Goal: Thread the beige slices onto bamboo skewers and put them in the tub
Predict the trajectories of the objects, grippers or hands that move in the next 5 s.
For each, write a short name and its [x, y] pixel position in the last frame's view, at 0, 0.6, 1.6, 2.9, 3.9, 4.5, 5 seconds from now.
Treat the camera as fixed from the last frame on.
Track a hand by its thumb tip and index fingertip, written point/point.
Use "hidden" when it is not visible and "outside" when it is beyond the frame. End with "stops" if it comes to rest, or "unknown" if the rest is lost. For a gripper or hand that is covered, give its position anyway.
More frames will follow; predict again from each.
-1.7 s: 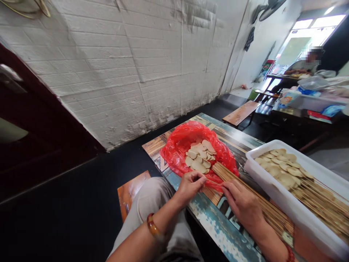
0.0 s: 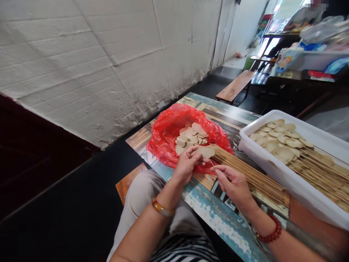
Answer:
bamboo skewer: [229, 188] [231, 200] [229, 198] [231, 201] [226, 193] stops
beige oval slice: [206, 152] [205, 154] [205, 156] [207, 158] stops
left hand: [203, 154]/[202, 149] [205, 156]/[203, 152] [207, 161]/[203, 158] [210, 165]/[205, 157] [204, 159]/[202, 155] stops

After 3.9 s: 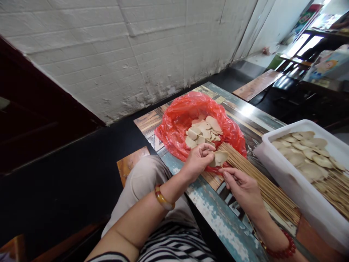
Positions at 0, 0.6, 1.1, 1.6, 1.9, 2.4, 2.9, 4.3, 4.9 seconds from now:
left hand: [218, 156]/[215, 151] [216, 155]/[214, 150] [217, 156]/[216, 151] [217, 158]/[217, 152] [218, 159]/[217, 153] [217, 154]/[219, 151] [220, 158]/[221, 161] [223, 160]/[220, 166] [218, 154]/[221, 154]

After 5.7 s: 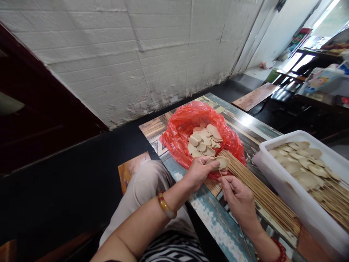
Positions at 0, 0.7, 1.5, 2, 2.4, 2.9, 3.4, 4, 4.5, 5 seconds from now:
beige oval slice: [219, 163] [226, 168] [225, 167] [225, 168] [225, 168] [225, 167] [226, 167] [219, 171] stops
beige oval slice: hidden hidden hidden hidden hidden [202, 140] [209, 147] [210, 154] [211, 147] [210, 148]
left hand: [222, 163]/[225, 167] [199, 148]/[201, 146] [201, 142]/[199, 142] [208, 149]/[209, 149] [202, 140]/[203, 142] [203, 142]/[203, 144] [211, 143]/[206, 144] [211, 155]/[212, 148] [214, 152]/[210, 141] [212, 151]/[210, 140]
right hand: [222, 181]/[219, 185] [229, 179]/[224, 182] [228, 179]/[224, 183] [227, 178]/[224, 182] [228, 178]/[225, 183] [228, 178]/[225, 183] [229, 178]/[225, 182] [224, 182]/[218, 182] stops

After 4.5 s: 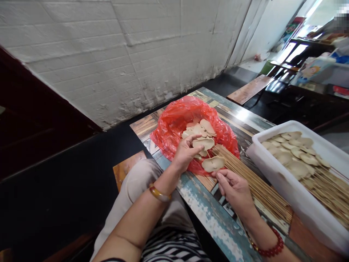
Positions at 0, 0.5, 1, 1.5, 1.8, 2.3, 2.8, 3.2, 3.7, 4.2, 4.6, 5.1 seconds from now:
beige oval slice: [203, 143] [203, 144] [204, 145] [203, 145] [204, 146] [206, 149] [205, 149] [206, 150] stops
left hand: [207, 148]/[203, 136] [205, 147]/[202, 136] [206, 149]/[203, 137] [207, 150]/[204, 138] [207, 150]/[204, 138] [209, 153]/[206, 140] [203, 146]/[203, 139] [204, 148]/[203, 140] [206, 150]/[205, 142] [203, 146]/[205, 141] [206, 150]/[207, 153] [206, 151]/[207, 154]

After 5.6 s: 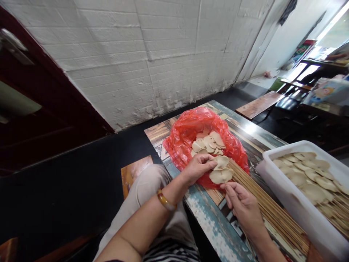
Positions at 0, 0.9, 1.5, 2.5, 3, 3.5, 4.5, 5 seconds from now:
bamboo skewer: [232, 205] [232, 207] [231, 206] [233, 206] [233, 210] [234, 212] [230, 215] [232, 215]
left hand: [218, 162]/[217, 168] [216, 159]/[217, 162] [218, 161]/[217, 166] [221, 166]/[217, 163] [217, 164]/[218, 161] [224, 168]/[224, 162] [218, 164]/[216, 160] [222, 168]/[223, 166]
right hand: [226, 187]/[221, 188] [224, 188]/[219, 186] [225, 187]/[220, 189] [227, 185]/[222, 188] [227, 188]/[221, 191] [226, 190]/[220, 190] [222, 194]/[217, 194] [224, 193]/[218, 195]

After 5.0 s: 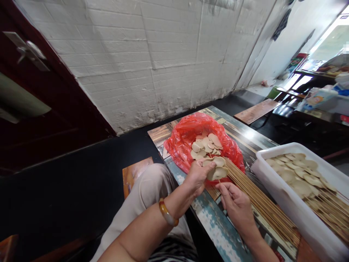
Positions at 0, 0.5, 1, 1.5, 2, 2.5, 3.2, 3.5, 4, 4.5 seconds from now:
bamboo skewer: [227, 206] [231, 205] [231, 201] [231, 199] [230, 202] [227, 200] stops
beige oval slice: hidden hidden [199, 147] [201, 142] [209, 151] [208, 148] [205, 148] [205, 148] [207, 150] [206, 151]
left hand: [218, 162]/[219, 162] [213, 158]/[213, 155] [199, 142]/[202, 140] [203, 140]/[201, 140] [208, 152]/[204, 146] [205, 149]/[202, 146] [203, 148]/[200, 145] [203, 148]/[200, 145] [206, 149]/[204, 148] [206, 150]/[203, 148]
right hand: [220, 186]/[215, 189] [224, 184]/[220, 187] [225, 183]/[221, 186] [225, 182]/[222, 186] [224, 185]/[221, 188] [220, 185]/[217, 186] stops

